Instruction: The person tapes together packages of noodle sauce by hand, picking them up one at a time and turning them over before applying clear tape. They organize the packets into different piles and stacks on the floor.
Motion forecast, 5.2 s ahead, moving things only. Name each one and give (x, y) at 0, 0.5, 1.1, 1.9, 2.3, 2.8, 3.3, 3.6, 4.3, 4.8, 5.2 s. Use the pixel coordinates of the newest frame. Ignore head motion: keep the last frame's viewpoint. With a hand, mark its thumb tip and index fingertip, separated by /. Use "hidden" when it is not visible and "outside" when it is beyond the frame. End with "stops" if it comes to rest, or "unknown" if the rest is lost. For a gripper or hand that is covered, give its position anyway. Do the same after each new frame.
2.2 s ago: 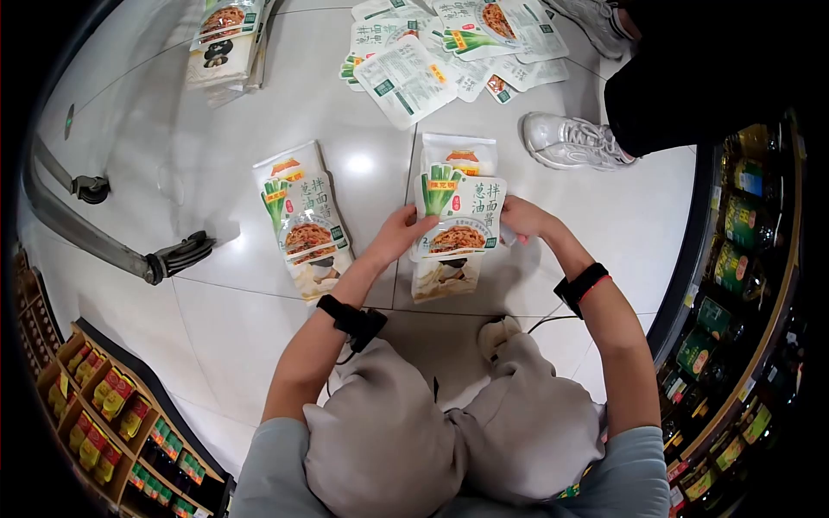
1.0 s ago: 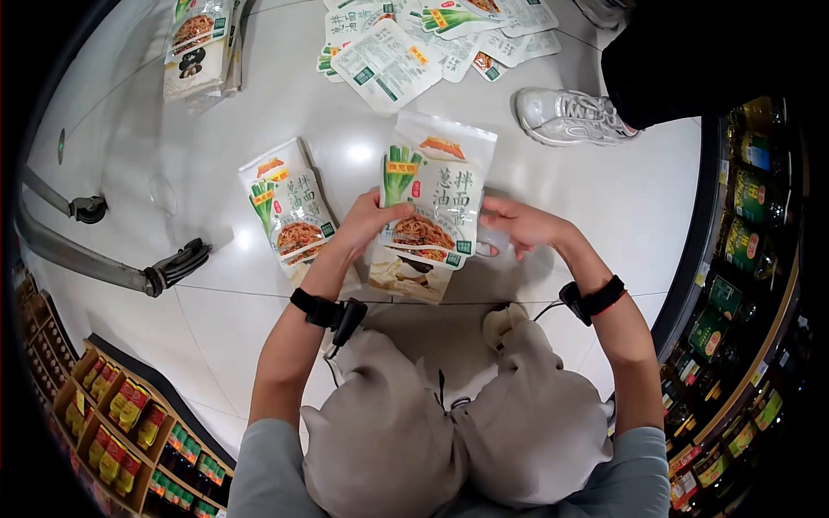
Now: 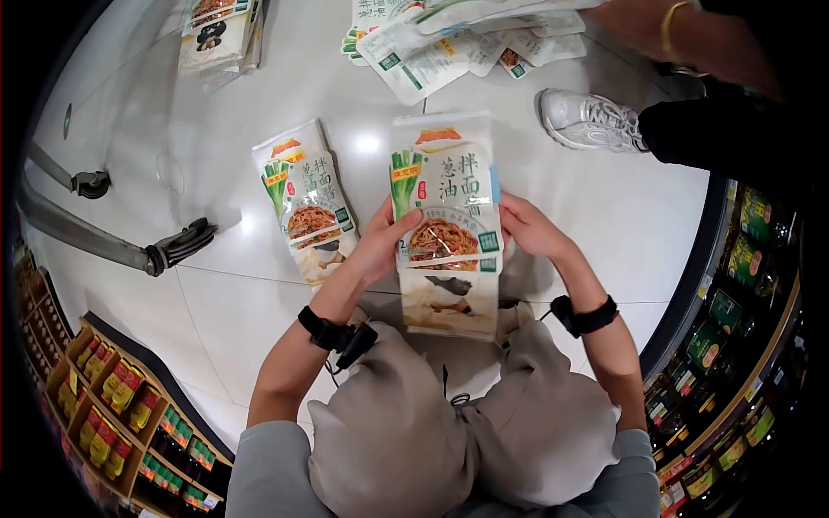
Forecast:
noodle bag bundled with a scallion sauce packet: (447, 228) (463, 219) (456, 224) (468, 199) (468, 198) (451, 215) (408, 191) (406, 199) (500, 204) (514, 223) (509, 221)
roll of clear tape: (508, 245) hidden hidden hidden hidden hidden (530, 194) (583, 192) hidden hidden hidden
left hand: (421, 210)/(422, 188) (435, 215)/(427, 184) (381, 182)/(375, 176) (434, 199)/(430, 179) (436, 194)/(435, 181) (377, 158)/(394, 148) (368, 186)/(377, 174) (366, 190)/(376, 177) (473, 212)/(437, 172) (455, 208)/(461, 163) (471, 211)/(454, 155)
right hand: (490, 212)/(469, 203) (490, 207)/(462, 202) (484, 218)/(459, 216) (496, 200)/(480, 181) (503, 194)/(487, 178) (478, 208)/(462, 195) (527, 185)/(509, 185) (576, 206)/(568, 213) (486, 202)/(461, 196) (485, 92)/(447, 85) (491, 39)/(445, 29)

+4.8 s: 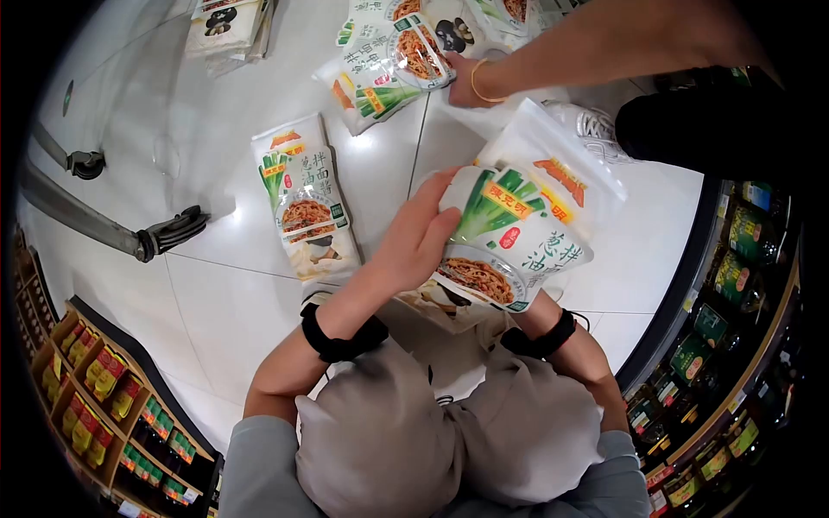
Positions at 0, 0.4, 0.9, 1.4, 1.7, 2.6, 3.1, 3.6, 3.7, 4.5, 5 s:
noodle bag bundled with a scallion sauce packet: (510, 227) (505, 225) (499, 220) (446, 186) (438, 193) (422, 196) (432, 193) (430, 190) (430, 190) (427, 195) (429, 198)
roll of clear tape: hidden hidden hidden (525, 182) (537, 188) (492, 185) (491, 197) (494, 187) (494, 187) (490, 192) (491, 216)
left hand: (454, 209)/(462, 166) (468, 213)/(455, 157) (469, 253)/(464, 186) (442, 195)/(424, 169) (417, 202)/(419, 182) (414, 188)/(407, 169) (413, 181)/(392, 158) (471, 215)/(475, 209) (470, 210)/(473, 206) (475, 225)/(476, 221) (423, 191)/(420, 188)
right hand: (490, 99)/(454, 89) (501, 48)/(457, 35) (478, 212)/(449, 199) (496, 189)/(498, 192) (513, 214)/(518, 208) (490, 189)/(485, 188) (490, 189)/(484, 191) (490, 186)/(484, 190) (489, 186)/(484, 190) (479, 198)/(478, 196) (482, 217)/(477, 214)

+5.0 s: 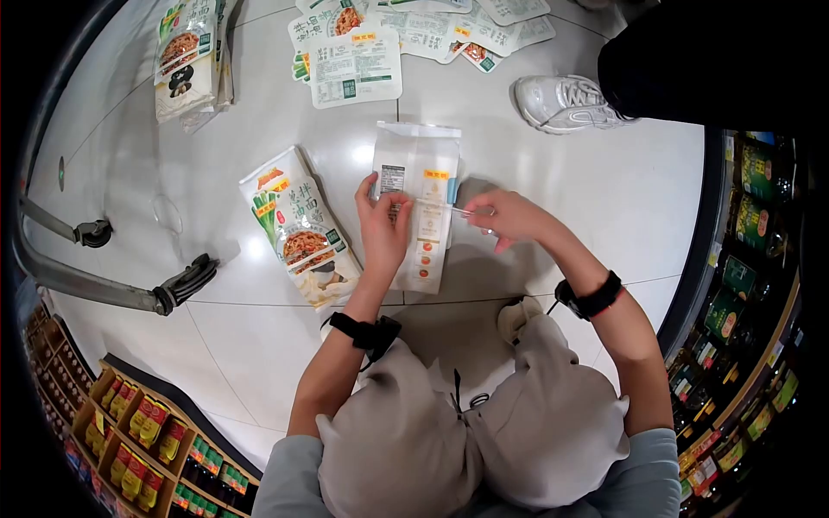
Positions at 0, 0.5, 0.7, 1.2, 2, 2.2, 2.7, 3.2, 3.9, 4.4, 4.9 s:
noodle bag bundled with a scallion sauce packet: (416, 207) (412, 207) (413, 209) (400, 212) (465, 221) (475, 220) (469, 213) (452, 209) (455, 208) stops
roll of clear tape: (483, 212) (468, 195) (467, 193) (513, 225) (506, 195) (505, 188) (538, 213) (516, 225) (524, 212) (499, 240) (514, 217)
left hand: (409, 201)/(405, 198) (400, 194)/(380, 184) (403, 196)/(374, 181) (386, 203)/(369, 185) (442, 198)/(419, 154) (449, 216)/(425, 180) (459, 222)/(451, 200) (417, 212)/(403, 207) (419, 216)/(416, 220) (420, 221)/(416, 219) (434, 213)/(413, 194)
right hand: (473, 216)/(469, 213) (467, 200)/(455, 205) (466, 200)/(456, 207) (491, 222)/(491, 218) (469, 222)/(462, 153) (482, 203)/(496, 160) (527, 221)/(534, 193) (503, 213)/(504, 211) (512, 208)/(511, 207) (482, 251)/(485, 243) (503, 211)/(501, 207)

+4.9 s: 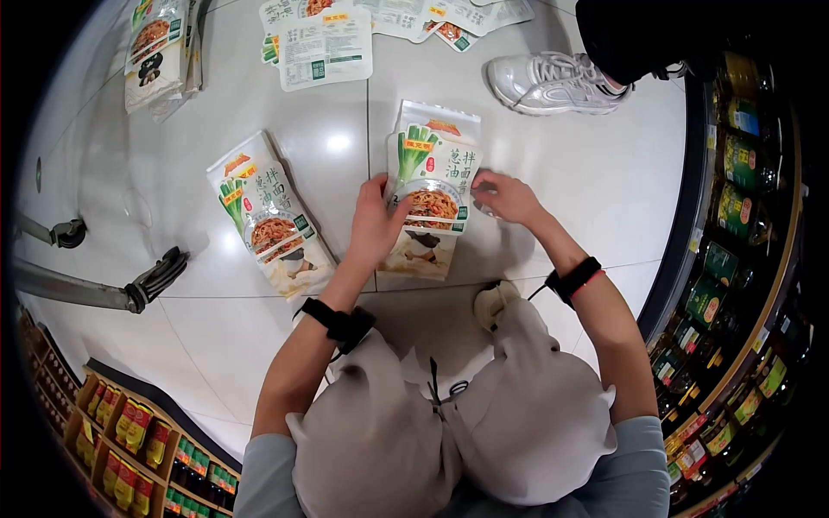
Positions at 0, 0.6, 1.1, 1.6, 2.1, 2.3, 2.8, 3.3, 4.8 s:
noodle bag bundled with a scallion sauce packet: (431, 190) (431, 190) (436, 200) (387, 199) (468, 225) (485, 220) (504, 209) (476, 154) (357, 196)
roll of clear tape: (488, 198) (487, 197) (492, 209) (575, 193) hidden hidden hidden hidden (526, 175)
left hand: (404, 195)/(383, 176) (441, 239)/(461, 218) (428, 181)/(413, 173) (333, 164)/(365, 158) (398, 169)/(417, 162) (460, 195)/(433, 183) (501, 178)/(480, 117) (457, 190)/(435, 138) (304, 190)/(319, 165)
right hand: (477, 192)/(475, 189) (478, 187)/(471, 187) (473, 191)/(470, 192) (560, 187)/(552, 189) (468, 188)/(446, 169) (474, 195)/(450, 189) (479, 192)/(452, 190) (465, 151)/(445, 147) (502, 171)/(504, 171)

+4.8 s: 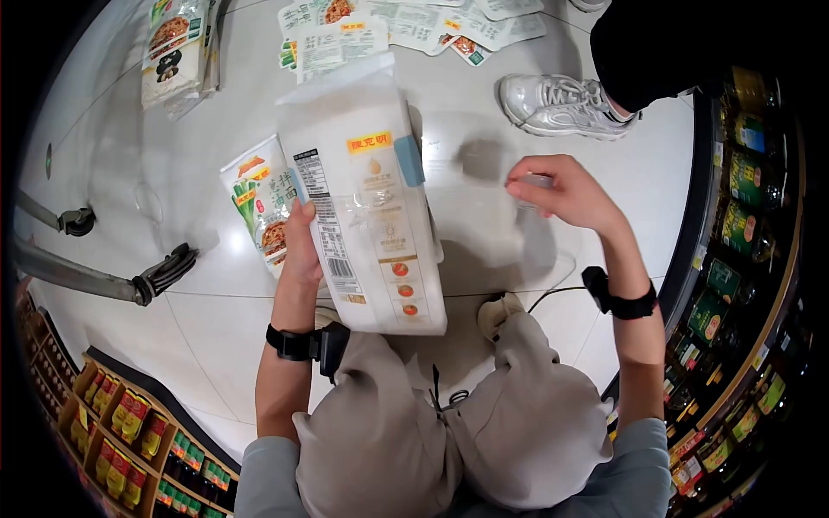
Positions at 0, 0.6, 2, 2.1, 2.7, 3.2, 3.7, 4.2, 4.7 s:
noodle bag bundled with a scallion sauce packet: (369, 205) (501, 222) (403, 209) (402, 213) (431, 221) (429, 229) (418, 212) (392, 217) (373, 214)
roll of clear tape: (534, 192) hidden (533, 231) (532, 222) hidden hidden (456, 239) (460, 216) (462, 224)
left hand: (318, 197)/(333, 173) (445, 219)/(441, 176) (380, 220)/(381, 196) (375, 222)/(380, 197) (385, 233)/(399, 202) (394, 232)/(391, 211) (418, 229)/(371, 183) (376, 201)/(400, 205) (366, 206)/(420, 217)
right hand: (511, 187)/(512, 186) (476, 180)/(457, 166) (498, 223)/(508, 230) (499, 213)/(510, 220) (472, 197)/(453, 182) (464, 209)/(445, 202) (446, 201)/(427, 198) (433, 196)/(430, 198) (433, 216)/(430, 212)

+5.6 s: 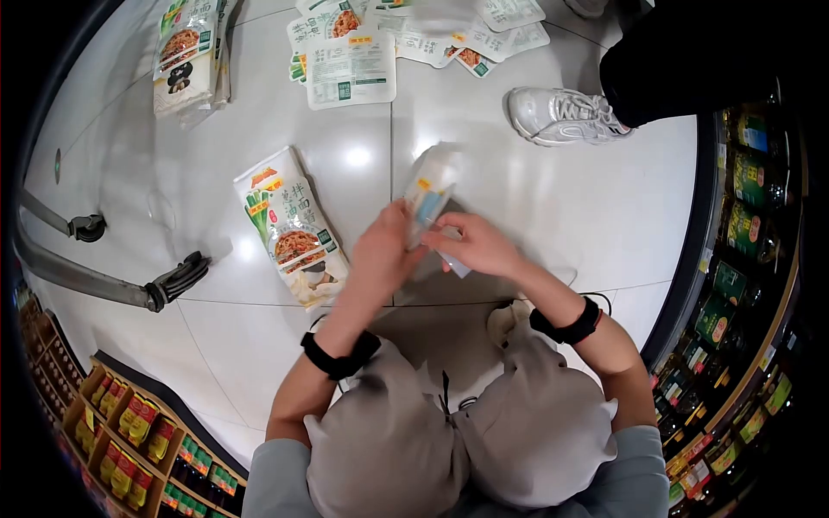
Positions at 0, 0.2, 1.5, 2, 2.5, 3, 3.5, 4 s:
noodle bag bundled with a scallion sauce packet: (425, 201) (389, 196) (441, 241) (390, 237) (476, 261) (534, 281) (422, 250) (445, 221)
roll of clear tape: (455, 256) (449, 235) hidden (467, 207) (436, 184) (412, 166) (542, 244) hidden
left hand: (425, 242)/(404, 201) (376, 212)/(361, 185) (390, 211)/(406, 184) (354, 186)/(397, 187) (426, 226)/(445, 219) (488, 248)/(491, 253) (374, 195)/(409, 215) (383, 176)/(421, 193)
right hand: (428, 234)/(429, 234) (433, 227)/(427, 218) (466, 222)/(447, 193) (467, 215)/(452, 210) (432, 230)/(394, 209) (386, 182)/(385, 175) (528, 225)/(521, 240) (499, 238)/(475, 219)

